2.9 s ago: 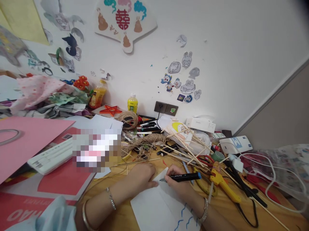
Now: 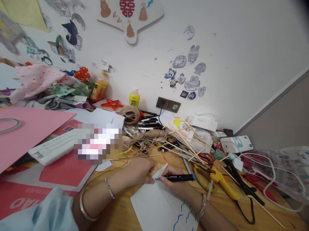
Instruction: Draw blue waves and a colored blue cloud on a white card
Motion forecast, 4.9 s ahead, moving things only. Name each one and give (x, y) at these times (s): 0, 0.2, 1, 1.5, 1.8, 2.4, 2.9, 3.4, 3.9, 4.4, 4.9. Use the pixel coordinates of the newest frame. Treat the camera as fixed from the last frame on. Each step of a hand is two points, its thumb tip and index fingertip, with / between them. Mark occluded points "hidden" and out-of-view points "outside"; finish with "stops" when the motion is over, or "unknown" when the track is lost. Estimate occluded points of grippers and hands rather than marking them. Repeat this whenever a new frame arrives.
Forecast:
right hand: (162, 177)/(164, 181) (163, 177)/(165, 181) (164, 176)/(167, 180) (165, 176)/(168, 180) (165, 177)/(168, 181) (167, 177)/(169, 180) (168, 176)/(171, 179) (161, 178)/(161, 179) (161, 176)/(162, 178) (163, 174)/(164, 177) (164, 172)/(165, 176)

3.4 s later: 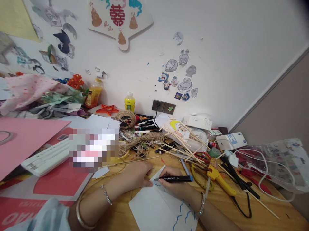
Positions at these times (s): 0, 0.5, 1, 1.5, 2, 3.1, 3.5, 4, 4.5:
black marker with blue end: (175, 179) (174, 180) (175, 178) (175, 178) (177, 175) (178, 172) (180, 171) stops
right hand: (159, 180)/(159, 181) (160, 178)/(160, 180) (161, 176)/(162, 180) (162, 174)/(163, 178) (163, 171)/(165, 176) (166, 168)/(168, 174) (168, 168)/(170, 173) (168, 168)/(171, 173) (171, 171)/(172, 174)

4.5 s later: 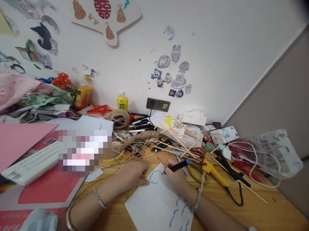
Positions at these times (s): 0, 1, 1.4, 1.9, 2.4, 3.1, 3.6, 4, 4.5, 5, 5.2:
black marker with blue end: (177, 167) (177, 167) (176, 167) (176, 169) (176, 169) (175, 170) (185, 164) (185, 168) (170, 168) (170, 171) (170, 171)
right hand: (166, 169)/(168, 171) (166, 171)/(167, 173) (166, 171)/(168, 173) (163, 173)/(165, 176) (163, 174)/(165, 177) (162, 173)/(164, 177) (171, 156)/(171, 163) (171, 155)/(171, 155) (159, 168)/(159, 174) (158, 173)/(159, 178) (158, 172)/(159, 178)

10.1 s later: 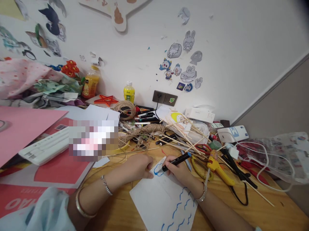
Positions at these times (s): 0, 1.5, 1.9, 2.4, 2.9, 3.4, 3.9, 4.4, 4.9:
right hand: (165, 164)/(165, 168) (161, 164)/(161, 168) (162, 165)/(162, 169) (162, 165)/(161, 169) (162, 165)/(163, 169) (169, 162)/(168, 155) (164, 161)/(168, 166) stops

